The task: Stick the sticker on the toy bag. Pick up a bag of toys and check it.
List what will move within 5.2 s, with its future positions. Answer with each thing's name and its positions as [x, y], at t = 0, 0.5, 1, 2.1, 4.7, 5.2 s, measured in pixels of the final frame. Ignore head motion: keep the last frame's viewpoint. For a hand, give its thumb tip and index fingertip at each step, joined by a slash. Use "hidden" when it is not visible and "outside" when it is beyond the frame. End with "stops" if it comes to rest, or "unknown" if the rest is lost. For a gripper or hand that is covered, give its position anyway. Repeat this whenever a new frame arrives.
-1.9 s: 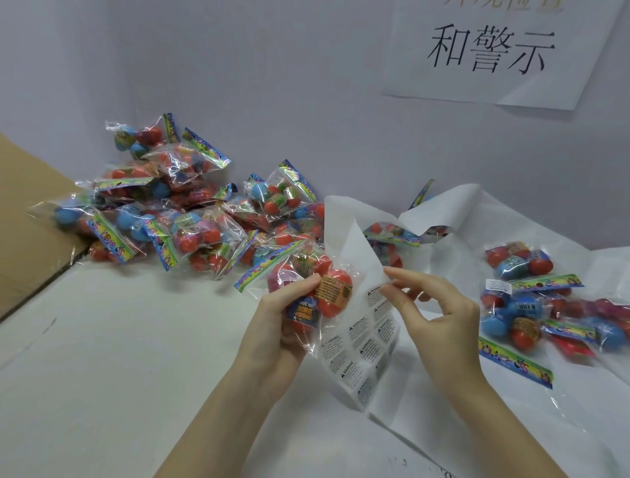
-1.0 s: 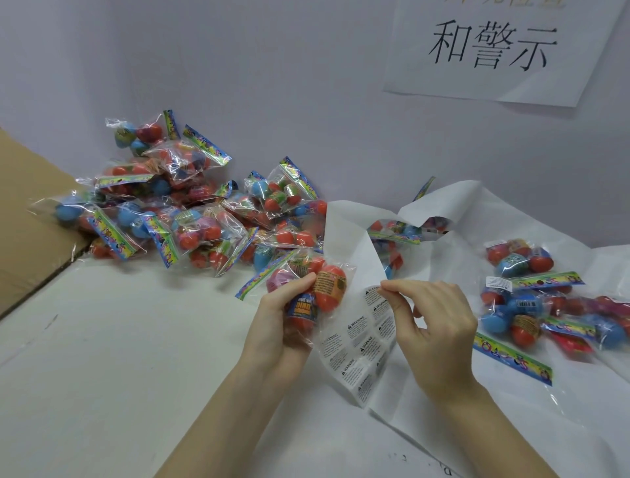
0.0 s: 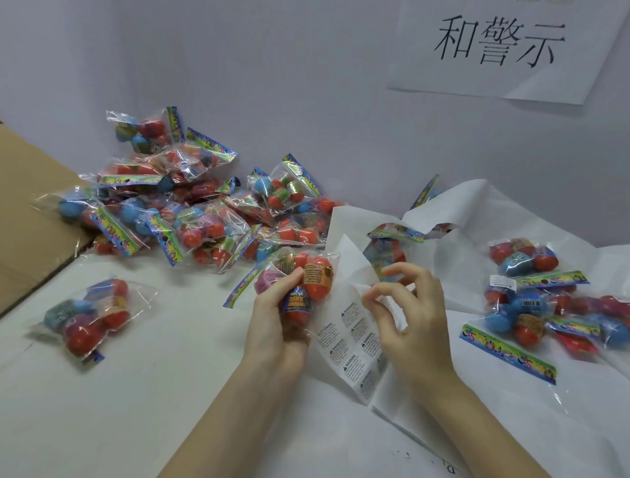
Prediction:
clear bag of toy eggs: [293, 281] [303, 267] [317, 269] [317, 266] [568, 278] [568, 278]
white sheet of warning stickers: [352, 320] [382, 299] [376, 320] stops
small white warning sticker: [366, 294] [430, 274] [393, 286] [371, 293] hidden hidden
left hand: [314, 269]/[317, 267] [342, 273]/[335, 255] [351, 324]/[343, 299] [370, 300]/[354, 295] unknown
right hand: [368, 295]/[368, 297] [427, 275]/[434, 268] [391, 289]/[397, 276] [375, 293]/[382, 244] unknown

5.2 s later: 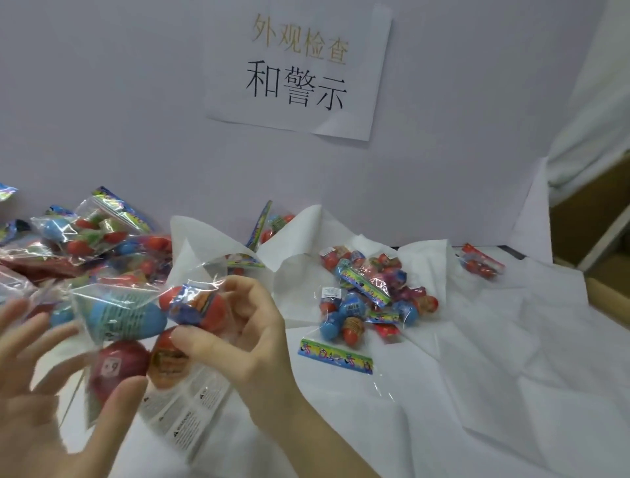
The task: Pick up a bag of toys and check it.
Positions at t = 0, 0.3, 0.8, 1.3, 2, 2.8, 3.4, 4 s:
clear bag of toy eggs: hidden hidden [203, 290] [102, 323] [81, 331] [141, 290] [70, 296] [71, 312]
white sheet of warning stickers: [187, 389] [187, 389] [187, 389] [187, 389] [187, 389] [220, 311] [264, 300] [252, 305]

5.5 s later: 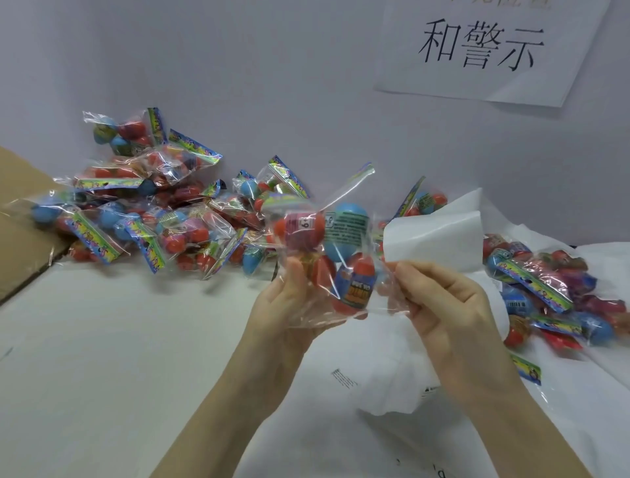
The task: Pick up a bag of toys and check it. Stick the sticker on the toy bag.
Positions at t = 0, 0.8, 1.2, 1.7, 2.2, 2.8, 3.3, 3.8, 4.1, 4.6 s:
clear bag of toy eggs: [327, 254] [361, 290] [361, 287] [392, 313] [401, 322] [299, 260] [308, 264] [317, 270] stops
white sheet of warning stickers: [443, 276] [415, 338] [412, 337] hidden hidden [365, 303] [368, 300] stops
small white warning sticker: hidden hidden hidden hidden hidden [342, 305] [343, 308] [346, 314] [345, 314] [361, 300]
left hand: [333, 262]/[363, 263] [365, 287]/[394, 288] [365, 295]/[393, 287] [404, 337]/[426, 327] [392, 327]/[428, 337] [289, 255]/[319, 248] [297, 264]/[333, 261] [315, 280]/[344, 265] [317, 279]/[345, 266] [309, 267]/[339, 265]
right hand: [385, 289]/[381, 276] [453, 248]/[402, 236] [460, 256]/[419, 237] unknown

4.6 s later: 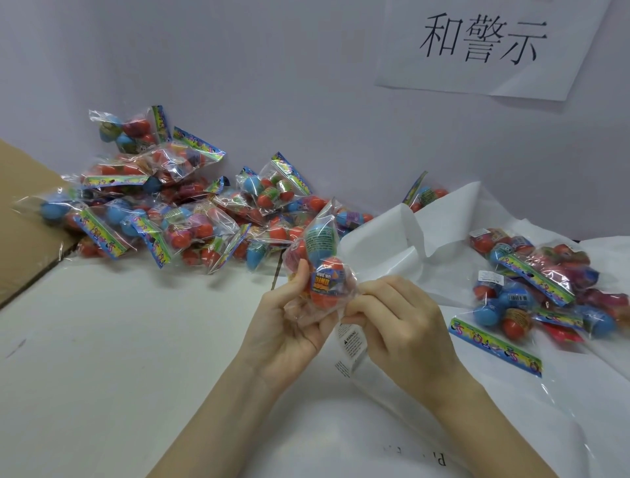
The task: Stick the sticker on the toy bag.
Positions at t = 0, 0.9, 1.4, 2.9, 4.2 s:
clear bag of toy eggs: [319, 264] [299, 244] [317, 256] [315, 260] [545, 252]
white sheet of warning stickers: [372, 291] [360, 295] [361, 309] [361, 309] [364, 300]
small white warning sticker: [362, 292] [391, 266] [380, 276] [363, 295] hidden
left hand: [311, 260]/[340, 259] [328, 280]/[325, 261] [333, 292]/[333, 277] [365, 302]/[355, 268] [240, 243]/[215, 238]
right hand: [356, 291]/[354, 305] [397, 275]/[393, 258] [382, 275]/[367, 264] [371, 281]/[344, 282] [376, 277]/[395, 230]

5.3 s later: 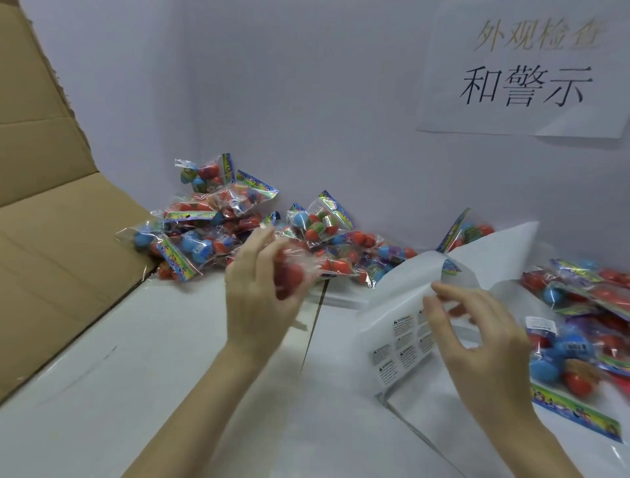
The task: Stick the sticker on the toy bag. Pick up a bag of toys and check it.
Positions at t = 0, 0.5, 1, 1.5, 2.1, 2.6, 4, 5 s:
clear bag of toy eggs: [281, 268] [436, 286] [407, 325] [413, 330] [393, 295] [360, 283] [360, 293] [358, 282]
white sheet of warning stickers: [402, 330] [403, 346] stops
left hand: [313, 267]/[282, 235] [437, 360]/[419, 298] [414, 332]/[412, 322] [435, 379]/[423, 337] [424, 330]/[411, 324] [398, 312]/[405, 287] [364, 290]/[390, 292] [385, 322]/[398, 304]
right hand: [418, 298]/[419, 297] [439, 294]/[403, 275] [410, 337]/[393, 325] [435, 309]/[426, 304] [403, 326]/[393, 302] [368, 341]/[377, 302] [368, 333]/[383, 315] [383, 324]/[397, 293]

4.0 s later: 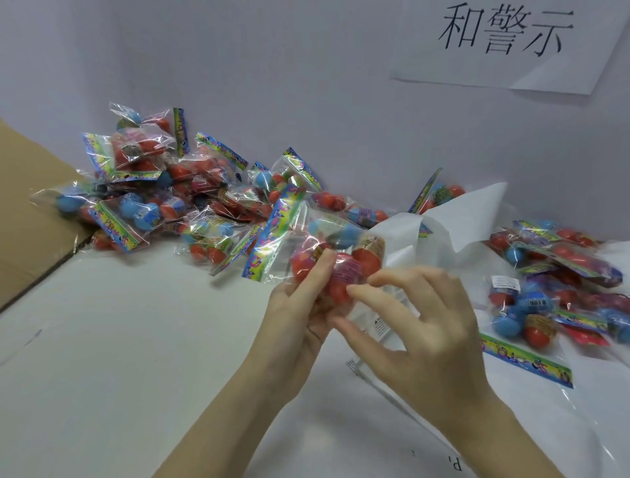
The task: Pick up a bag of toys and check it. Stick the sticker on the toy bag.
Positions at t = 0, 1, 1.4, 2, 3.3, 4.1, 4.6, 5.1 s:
clear bag of toy eggs: [330, 256] [328, 243] [358, 257] [345, 283] [313, 271] [321, 273] [316, 274] [296, 258]
white sheet of warning stickers: [379, 315] [379, 315] [379, 315] [379, 315] [368, 313] [370, 313] [366, 314] [355, 305]
left hand: [334, 254]/[363, 255] [358, 288]/[373, 268] [375, 293]/[357, 258] [377, 309]/[376, 291] [335, 264]/[342, 266] [333, 270]/[349, 274] [329, 268]/[350, 269] [314, 248]/[324, 246]
right hand: [339, 301]/[355, 281] [356, 291]/[371, 255] [388, 296]/[362, 277] [361, 313]/[367, 267] [376, 298]/[357, 273] [389, 286]/[379, 295] [381, 285]/[375, 291] [387, 304]/[390, 284]

